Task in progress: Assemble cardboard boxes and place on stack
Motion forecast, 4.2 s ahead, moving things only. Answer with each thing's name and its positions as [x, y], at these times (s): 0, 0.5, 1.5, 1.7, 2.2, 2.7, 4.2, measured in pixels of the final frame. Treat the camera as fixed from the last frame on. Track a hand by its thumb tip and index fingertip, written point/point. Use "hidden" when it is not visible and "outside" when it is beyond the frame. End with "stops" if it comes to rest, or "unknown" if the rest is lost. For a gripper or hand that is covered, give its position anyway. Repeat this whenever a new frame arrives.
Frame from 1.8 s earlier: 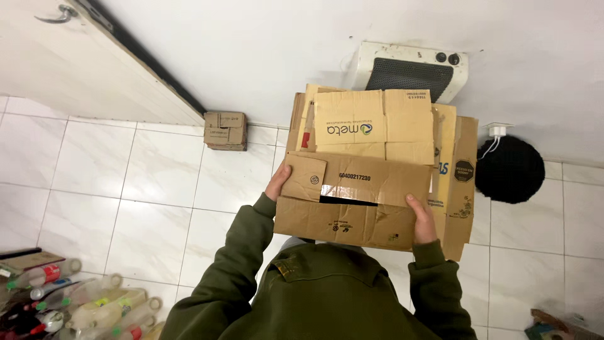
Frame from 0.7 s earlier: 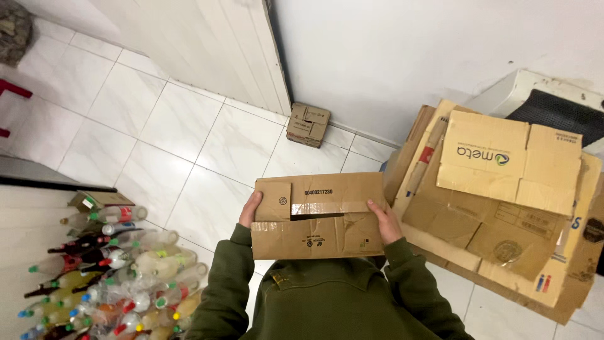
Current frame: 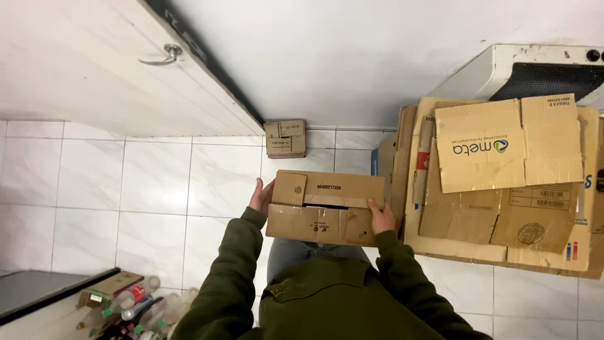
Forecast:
brown cardboard box with printed number: [325, 208] [323, 178] [327, 140] [326, 138] [328, 144] stops
left hand: [268, 177]/[280, 177] [304, 185]/[290, 168] [311, 164]/[311, 152] [310, 166]/[309, 155] [294, 198]/[289, 198] [286, 200]/[282, 200] [427, 194]/[416, 182]
right hand: [367, 194]/[382, 198] [357, 176]/[369, 177] [341, 154]/[352, 155] [338, 157]/[352, 156] [315, 200]/[324, 201] [324, 212]/[330, 211] [514, 212]/[518, 207]

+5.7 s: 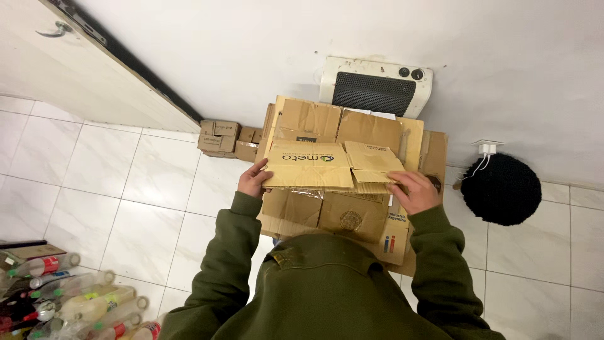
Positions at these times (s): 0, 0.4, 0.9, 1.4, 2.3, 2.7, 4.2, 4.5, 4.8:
small yellowish Meta cardboard box: [333, 167] [332, 163] [343, 171] [347, 175] [350, 179] [350, 177] [347, 170] [342, 157] [328, 175]
left hand: [271, 175]/[266, 161] [287, 163]/[278, 146] [293, 174]/[295, 154] [300, 173]/[299, 150] [345, 183]/[334, 151] [356, 178]/[355, 144] [318, 171]/[317, 149] [320, 189]/[310, 186] [345, 223]/[341, 232]
right hand: [390, 185]/[391, 175] [393, 171]/[395, 177] [381, 174]/[388, 156] [352, 173]/[359, 167] [353, 181]/[347, 171] [374, 175]/[387, 147] [353, 201]/[382, 182] [359, 194]/[368, 186] [347, 176]/[370, 162]

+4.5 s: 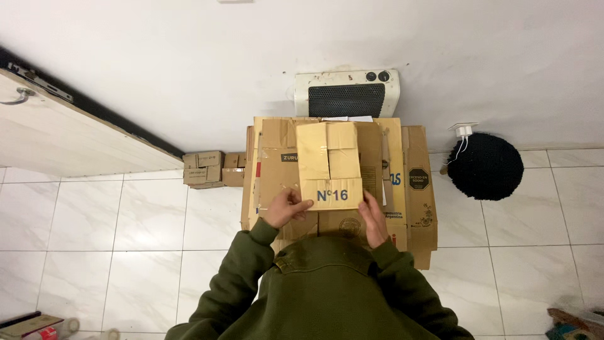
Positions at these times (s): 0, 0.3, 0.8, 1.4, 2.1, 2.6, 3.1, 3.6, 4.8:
small yellowish Meta cardboard box: [329, 166] [320, 187] [320, 191] [322, 190] [320, 201] [326, 175] [328, 177] [334, 190] [331, 186]
left hand: [315, 202]/[305, 201] [346, 230]/[344, 241] [337, 197]/[334, 163] [341, 157]/[335, 154] [274, 166]/[275, 172] [287, 186]/[278, 170] [280, 195]/[279, 185] [297, 199]/[290, 179] [346, 163]/[329, 155]
right hand: [355, 200]/[361, 190] [339, 185]/[358, 166] [347, 181]/[358, 161] [336, 196]/[352, 176] [369, 186]/[361, 186] [355, 196]/[367, 181] [371, 194]/[368, 174] [337, 190]/[343, 174] [354, 194]/[357, 183]

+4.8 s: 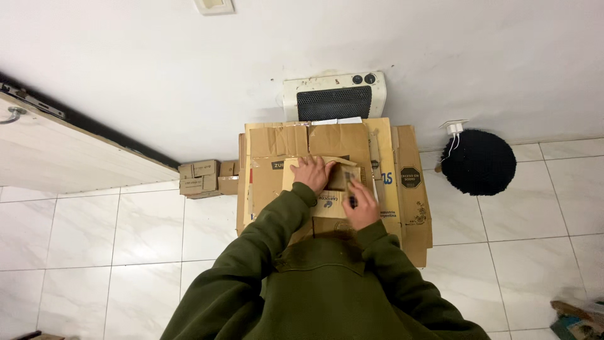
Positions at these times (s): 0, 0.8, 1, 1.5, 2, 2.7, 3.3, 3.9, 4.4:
small yellowish Meta cardboard box: [322, 187] [305, 181] [311, 188] [315, 192] [315, 188] [303, 197] [265, 206] [222, 245] [152, 253]
left hand: [335, 163]/[319, 157] [310, 205]/[308, 216] [332, 220]/[331, 226] [333, 190]/[330, 166] [333, 173]/[327, 170] [275, 192]/[269, 186] [246, 218]/[243, 208] [211, 260]/[205, 251] [149, 268]/[149, 262]
right hand: [344, 193]/[347, 183] [313, 196]/[340, 176] [323, 191]/[344, 167] [338, 187]/[348, 163] [340, 191]/[344, 184] [336, 195]/[343, 190] [298, 217]/[316, 204] [257, 242]/[273, 225] [194, 251]/[213, 232]

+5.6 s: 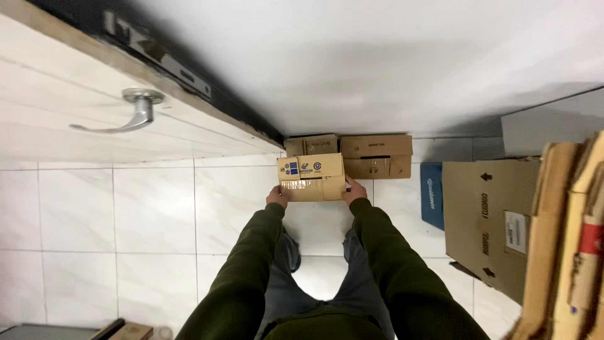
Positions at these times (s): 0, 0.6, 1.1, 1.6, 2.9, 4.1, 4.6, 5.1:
small yellowish Meta cardboard box: [311, 178] [307, 149] [314, 138] stops
brown Zuru cardboard box: [595, 264] [595, 264] [595, 264] [595, 264] [595, 264] outside outside outside
left hand: [290, 190]/[280, 181] [292, 172]/[278, 157] [333, 251]/[330, 238] outside [538, 324]/[524, 321] outside/[567, 242] outside outside
right hand: [342, 188]/[346, 172] [324, 171]/[333, 150] [280, 253]/[289, 255] [330, 282]/[324, 270] outside outside outside unknown

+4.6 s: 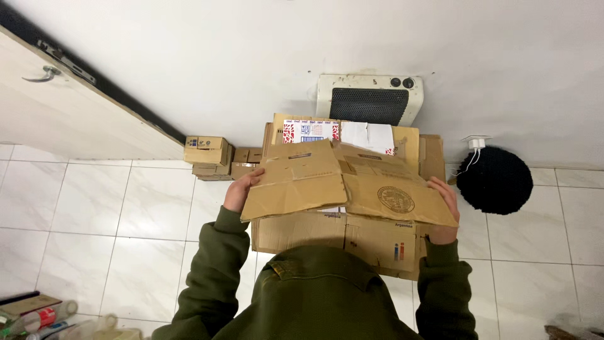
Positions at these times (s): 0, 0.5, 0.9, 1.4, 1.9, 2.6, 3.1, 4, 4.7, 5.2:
brown Zuru cardboard box: [344, 184] [354, 190] [349, 204] [346, 199] [354, 209] [344, 218] [348, 218] [313, 210] [299, 213] [306, 209]
left hand: [254, 181]/[260, 168] [250, 162]/[271, 164] [292, 187]/[289, 174] [278, 191]/[276, 174] [272, 205]/[276, 168] [299, 218]/[296, 199] [286, 233]/[282, 209] [310, 228]/[291, 210] [291, 213]/[306, 178] [313, 180]/[312, 168]
right hand: [440, 191]/[437, 179] [429, 210]/[467, 195] [369, 260]/[366, 212] [376, 260]/[364, 217] [426, 194]/[428, 174] [383, 240]/[387, 189] [364, 234]/[362, 192] [361, 219]/[377, 173] [312, 212]/[323, 193] [313, 223]/[323, 192]

